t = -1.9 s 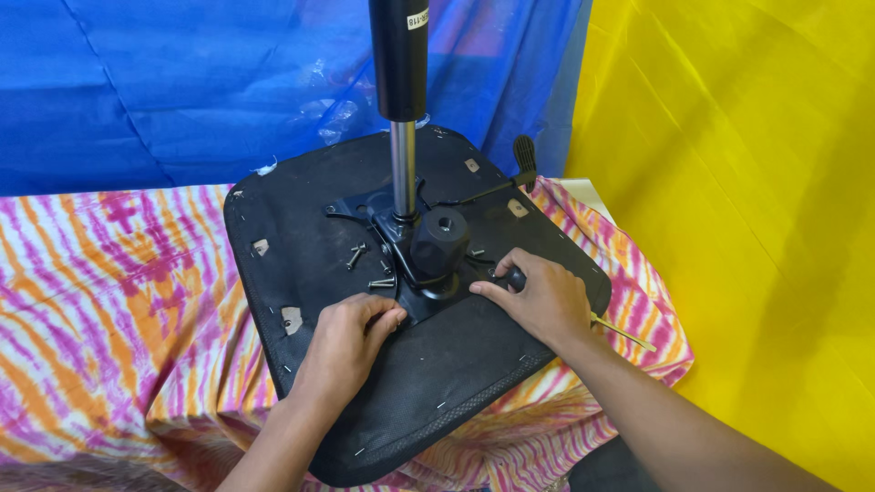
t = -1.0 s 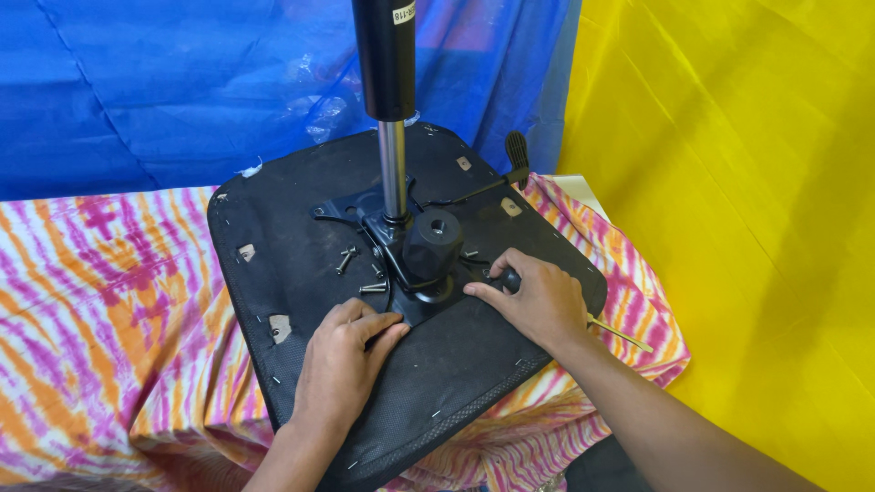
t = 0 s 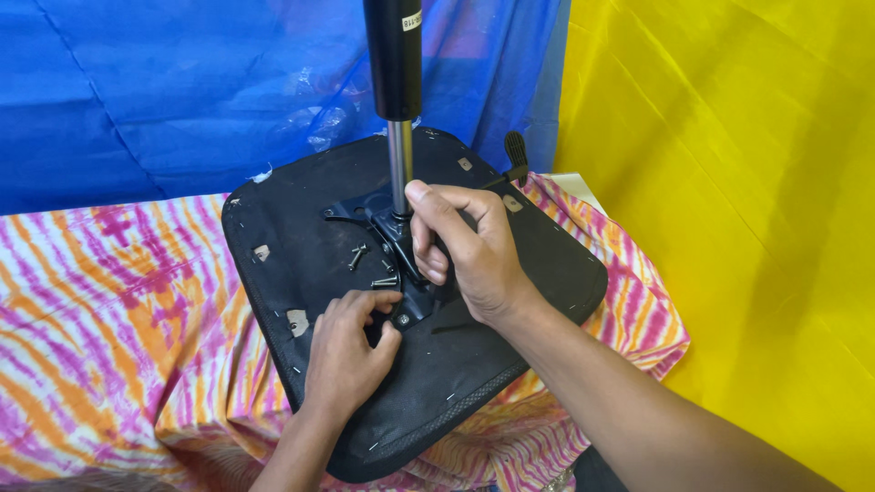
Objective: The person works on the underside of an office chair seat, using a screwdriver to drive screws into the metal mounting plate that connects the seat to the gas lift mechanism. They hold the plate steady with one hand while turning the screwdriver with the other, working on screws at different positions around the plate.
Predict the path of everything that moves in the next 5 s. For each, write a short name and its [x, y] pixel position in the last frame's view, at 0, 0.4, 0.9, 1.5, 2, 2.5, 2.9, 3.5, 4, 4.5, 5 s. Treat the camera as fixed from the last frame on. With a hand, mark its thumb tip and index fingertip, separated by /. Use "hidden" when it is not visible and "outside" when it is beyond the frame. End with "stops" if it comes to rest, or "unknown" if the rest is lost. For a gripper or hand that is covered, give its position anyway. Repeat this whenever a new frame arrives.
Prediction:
black-handled screwdriver: [437, 253] [414, 257] [408, 253] [396, 250] [392, 253] [391, 246] [380, 246] [396, 252] [396, 252] [410, 261] [401, 268]
left hand: [392, 325]/[395, 297] [405, 329]/[403, 310] [403, 328]/[403, 310] [406, 325]/[402, 310] [391, 317]/[400, 303] [393, 320]/[397, 310] [399, 322]/[398, 310] [404, 325]/[395, 312] [406, 326]/[399, 314] stops
right hand: [419, 187]/[429, 248] [409, 179]/[401, 239] [393, 182]/[394, 244] [363, 195]/[384, 260] [352, 208]/[387, 269] [365, 182]/[394, 249] [350, 179]/[368, 246] [377, 198]/[368, 212] [381, 190]/[359, 212] [380, 195]/[374, 227] [369, 205]/[373, 212]

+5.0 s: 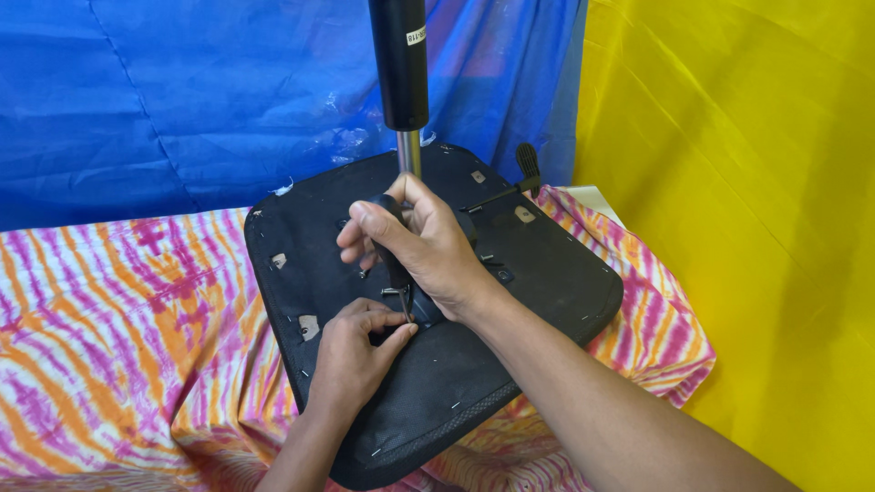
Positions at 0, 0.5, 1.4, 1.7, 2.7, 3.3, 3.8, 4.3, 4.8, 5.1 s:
black-handled screwdriver: [396, 267] [389, 264] [408, 256] [392, 252] [399, 254] [402, 258] [401, 262] [392, 270] [356, 276] [376, 260]
left hand: [411, 330]/[407, 317] [413, 331]/[410, 319] [412, 330]/[409, 319] [412, 329]/[408, 317] [416, 330]/[407, 321] [414, 315]/[404, 323] [408, 312]/[403, 322] [401, 316]/[404, 325] [409, 329]/[400, 321] [415, 329]/[410, 317]
right hand: [366, 206]/[372, 214] [378, 197]/[348, 228] [387, 193]/[395, 258] [380, 176]/[371, 236] [381, 200]/[369, 219] [410, 194]/[375, 230] [405, 198]/[373, 238] [372, 222]/[372, 230] [331, 250]/[325, 263] [342, 225]/[346, 235]

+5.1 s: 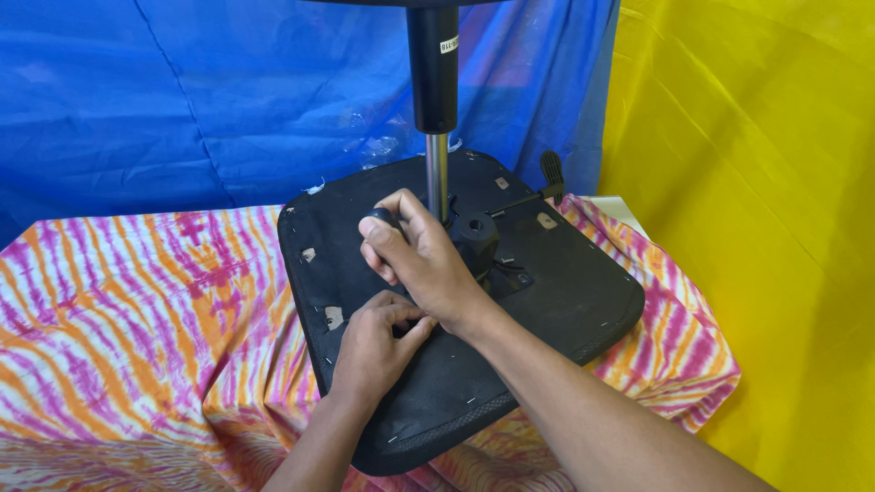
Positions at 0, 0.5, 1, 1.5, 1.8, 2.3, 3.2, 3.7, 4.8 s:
black-handled screwdriver: [396, 253] [413, 263] [408, 262] [419, 261] [411, 259] [410, 254] [425, 258] [416, 262] [424, 254]
right hand: [367, 218]/[369, 228] [386, 213]/[400, 215] [405, 201]/[369, 233] [396, 211]/[408, 214] [405, 204]/[372, 235] [372, 223]/[392, 230] [398, 207]/[416, 212] [401, 207]/[384, 230] [393, 205]/[416, 216]

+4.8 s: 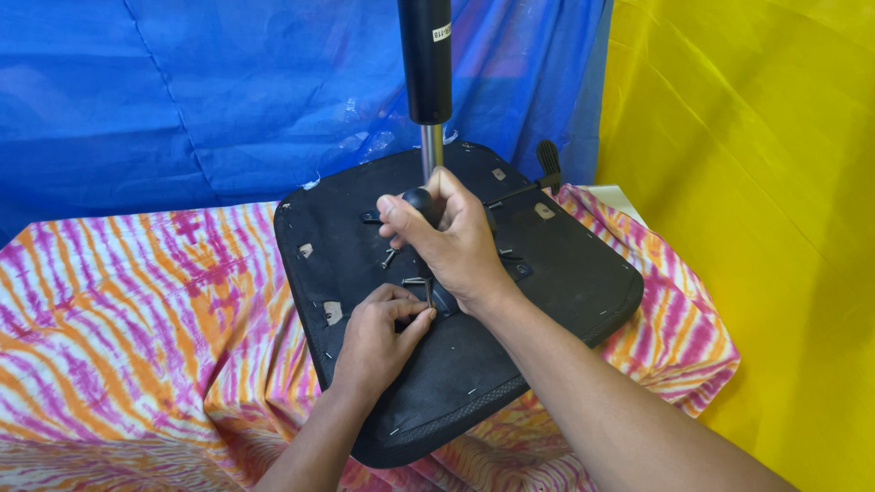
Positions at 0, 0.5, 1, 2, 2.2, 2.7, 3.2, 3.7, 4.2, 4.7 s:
black-handled screwdriver: [422, 249] [421, 251] [435, 250] [484, 239] [506, 264] [606, 256] [624, 264] [617, 263] [509, 254] [545, 246]
silver screw: [507, 251] [507, 251] [507, 251] [507, 251] [507, 251] [507, 251] [507, 251] [507, 251] [518, 263] [528, 274]
left hand: [431, 316]/[428, 306] [435, 314]/[426, 306] [431, 316]/[428, 304] [392, 300]/[391, 280] [402, 299]/[389, 272] [396, 286]/[389, 280] [389, 287]/[384, 285] [377, 287]/[374, 279] [389, 284]/[383, 264] [415, 300]/[397, 285]
right hand: [390, 200]/[413, 211] [425, 189]/[380, 210] [409, 201]/[438, 210] [443, 251]/[469, 257] [472, 284]/[498, 288] [573, 269]/[612, 243] [583, 278]/[626, 284] [581, 292]/[628, 263] [497, 270]/[501, 255] [519, 266]/[523, 265]

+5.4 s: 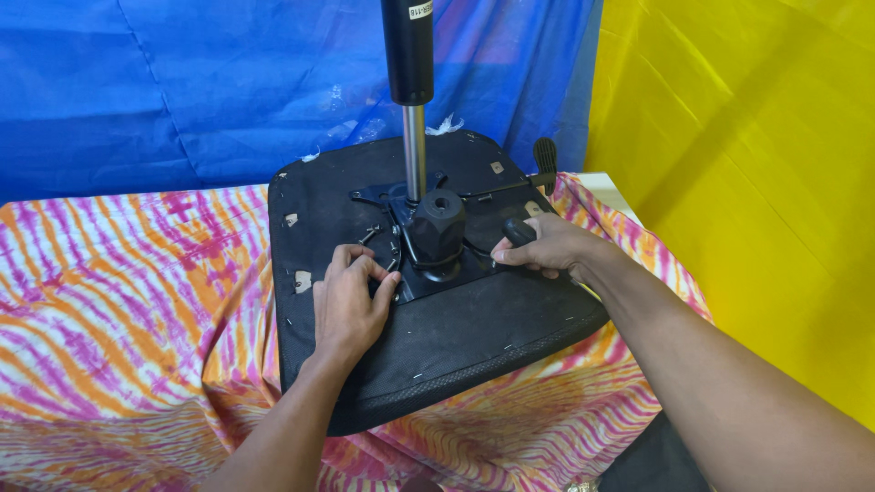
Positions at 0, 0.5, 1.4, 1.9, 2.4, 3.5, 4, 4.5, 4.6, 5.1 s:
black-handled screwdriver: [525, 238] [520, 240] [543, 215] [530, 195] [513, 187] stops
left hand: [396, 278]/[384, 282] [394, 277]/[382, 279] [492, 279]/[482, 258] [491, 277]/[485, 263] [492, 276]/[487, 263] [492, 278]/[489, 265] [491, 277]/[490, 265] [495, 276]/[490, 264] [495, 273]/[489, 264] [496, 262]/[490, 260]
right hand: [496, 259]/[502, 257] [495, 264]/[500, 260] [496, 149]/[514, 176] [533, 123]/[540, 156] [539, 113]/[497, 142] [546, 107]/[513, 152] [545, 121]/[514, 142] [523, 125]/[492, 144] [531, 119]/[498, 142] [544, 117]/[503, 139]

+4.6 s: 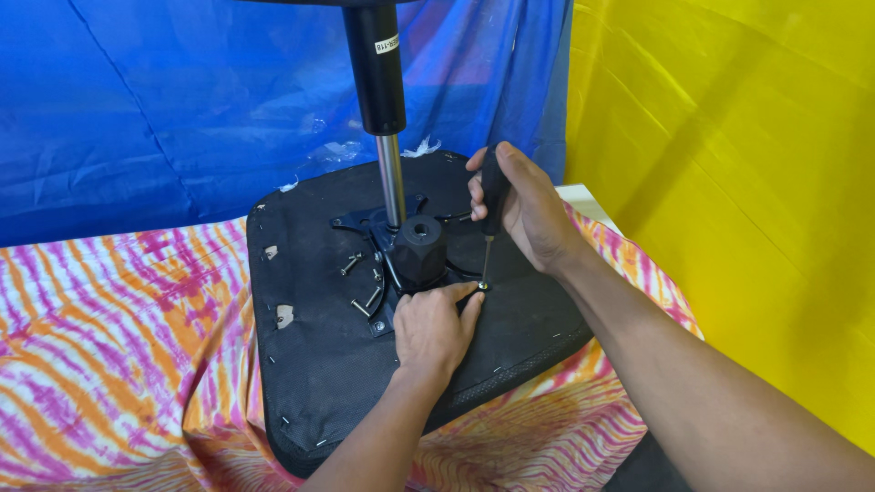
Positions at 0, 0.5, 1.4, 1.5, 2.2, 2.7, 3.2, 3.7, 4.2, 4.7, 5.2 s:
black-handled screwdriver: [492, 215] [494, 211] [485, 214] [482, 215] [486, 206] [482, 217] [464, 214] [489, 217] stops
right hand: [509, 145]/[477, 167] [522, 142]/[482, 164] [459, 169]/[491, 175] [462, 165]/[472, 172] [466, 132]/[461, 177] [464, 123]/[473, 168] [451, 154]/[429, 174] [460, 164]/[476, 171] [483, 157]/[471, 168] [486, 159]/[477, 159] [471, 181]/[517, 170]

